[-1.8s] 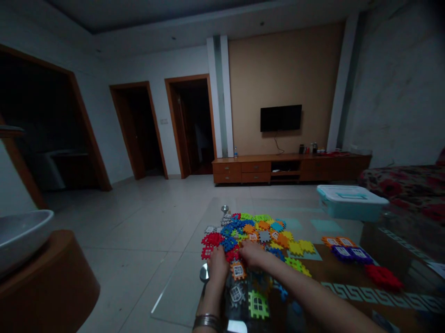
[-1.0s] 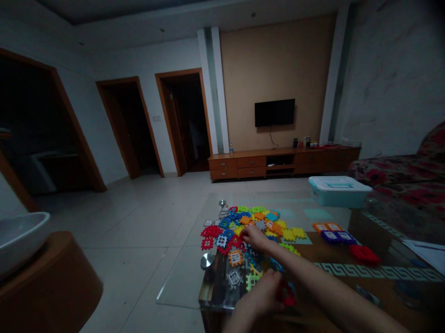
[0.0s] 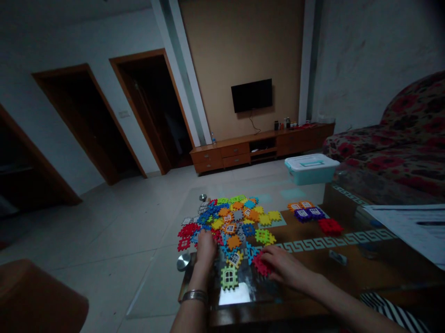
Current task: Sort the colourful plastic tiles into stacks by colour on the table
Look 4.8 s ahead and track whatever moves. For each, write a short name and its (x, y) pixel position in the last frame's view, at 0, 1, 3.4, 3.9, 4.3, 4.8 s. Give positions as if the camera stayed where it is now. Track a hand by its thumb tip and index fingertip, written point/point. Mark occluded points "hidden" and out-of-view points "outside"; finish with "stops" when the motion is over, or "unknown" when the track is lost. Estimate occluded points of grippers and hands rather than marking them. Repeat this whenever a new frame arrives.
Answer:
red plastic tile: (261, 265) (272, 263) (271, 260) stops
red plastic tile: (217, 238) (259, 247) hidden hidden hidden hidden
red plastic tile: hidden hidden (231, 214) (277, 251) (271, 253) hidden
red plastic tile: hidden hidden (226, 247) (256, 243) stops
left hand: (210, 239)/(213, 240) (255, 246)/(250, 242) (222, 254)/(222, 248) (246, 251)/(252, 243) (257, 249)/(255, 238) (254, 247)/(253, 238)
right hand: (271, 274)/(262, 267) (279, 270)/(275, 258) (229, 221)/(229, 216) (278, 251)/(273, 246) (271, 256)/(269, 247) (275, 267)/(261, 243)

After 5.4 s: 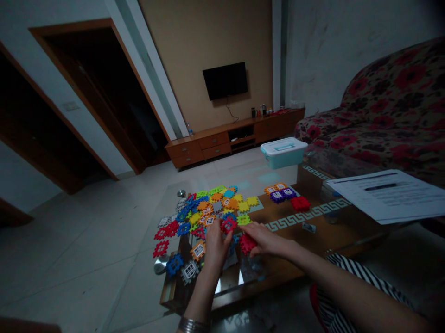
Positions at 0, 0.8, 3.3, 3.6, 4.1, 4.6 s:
red plastic tile: (248, 244) (249, 242) (287, 207) stops
red plastic tile: (229, 225) (248, 239) hidden hidden hidden hidden
red plastic tile: (161, 248) (161, 248) (161, 248) (161, 248) (161, 253) (157, 257)
bunch of red plastic tiles: (167, 230) (167, 230) (167, 230) (167, 230) (165, 238) (163, 240)
left hand: (230, 230)/(226, 223) (246, 245)/(240, 242) (281, 212)/(272, 203) (210, 217)/(206, 206) (161, 256)/(161, 248) (158, 262)/(156, 255)
right hand: (251, 258)/(237, 230) (260, 253)/(248, 231) (296, 212)/(290, 212) (245, 232)/(236, 228) (173, 240)/(167, 237) (173, 249)/(168, 239)

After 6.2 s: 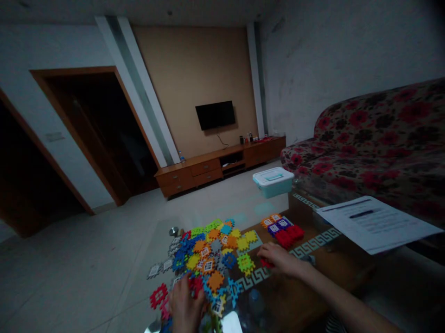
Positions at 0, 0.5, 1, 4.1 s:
red plastic tile: (197, 286) (282, 240) hidden hidden
bunch of red plastic tiles: (266, 261) (289, 231) (293, 229) (289, 231)
left hand: (204, 292)/(202, 274) (283, 252)/(279, 233) (288, 245)/(286, 226) (228, 246)/(217, 247)
right hand: (268, 270)/(256, 262) (296, 230)/(281, 224) (308, 234)/(288, 223) (297, 222)/(297, 219)

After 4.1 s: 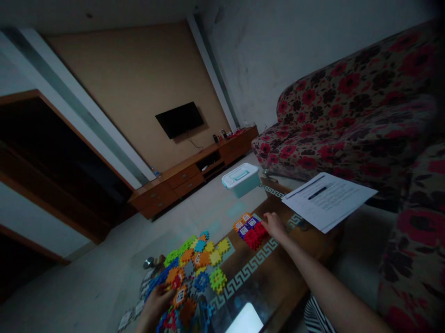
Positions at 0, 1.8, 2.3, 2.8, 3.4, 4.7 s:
red plastic tile: hidden outside outside outside (229, 329) (249, 259)
red plastic tile: hidden hidden (190, 289) (200, 276) (212, 260) (262, 229)
left hand: (191, 276)/(183, 279) outside outside outside/(167, 327) outside/(229, 314) (248, 255)/(241, 234)
right hand: (264, 222)/(264, 218) (213, 293)/(206, 298) (192, 290)/(191, 294) (193, 308)/(189, 293) (212, 257)/(211, 254) (264, 216)/(262, 217)

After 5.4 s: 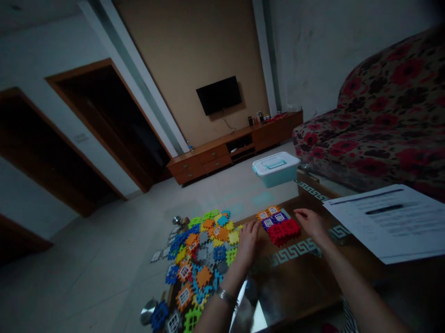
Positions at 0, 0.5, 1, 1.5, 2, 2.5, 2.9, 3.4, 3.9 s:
orange plastic tile: (204, 277) (204, 277) (204, 277) (207, 277) (209, 272) (250, 280) (248, 290) (267, 278) (299, 252)
orange plastic tile: hidden hidden (221, 240) (222, 239) (211, 244) (257, 250) (247, 287) (266, 275) (299, 250)
left hand: (259, 239)/(260, 222) (188, 271)/(191, 270) unknown
right hand: (297, 214)/(292, 213) (264, 233)/(260, 232) (240, 275)/(233, 277) (225, 247)/(222, 235) (213, 252)/(209, 238) (259, 258)/(249, 239) (255, 297)/(244, 285) (276, 282)/(261, 270) (309, 255)/(293, 249)

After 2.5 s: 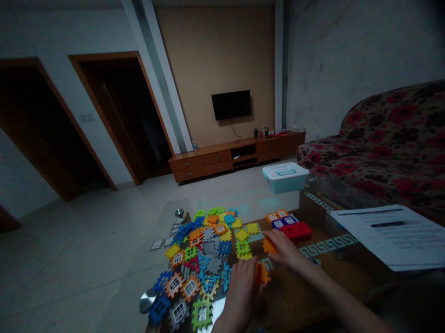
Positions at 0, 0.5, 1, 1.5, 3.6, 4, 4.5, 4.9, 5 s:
orange plastic tile: (263, 273) (260, 283) (277, 275) (311, 252) (314, 249) stops
orange plastic tile: (269, 245) (260, 279) (277, 271) (310, 250) (313, 249) (313, 249) hidden hidden hidden
orange plastic tile: hidden hidden hidden (219, 227) hidden (295, 254) hidden hidden hidden
orange plastic tile: hidden hidden hidden hidden hidden (270, 243) (312, 251) (307, 253) (307, 252)
orange plastic tile: hidden hidden hidden hidden hidden (303, 216) (315, 245) stops
left hand: (257, 283)/(257, 258) (233, 264)/(236, 255) unknown
right hand: (271, 254)/(260, 234) (268, 289)/(255, 278) (287, 279)/(271, 267) (321, 255)/(303, 249) unknown

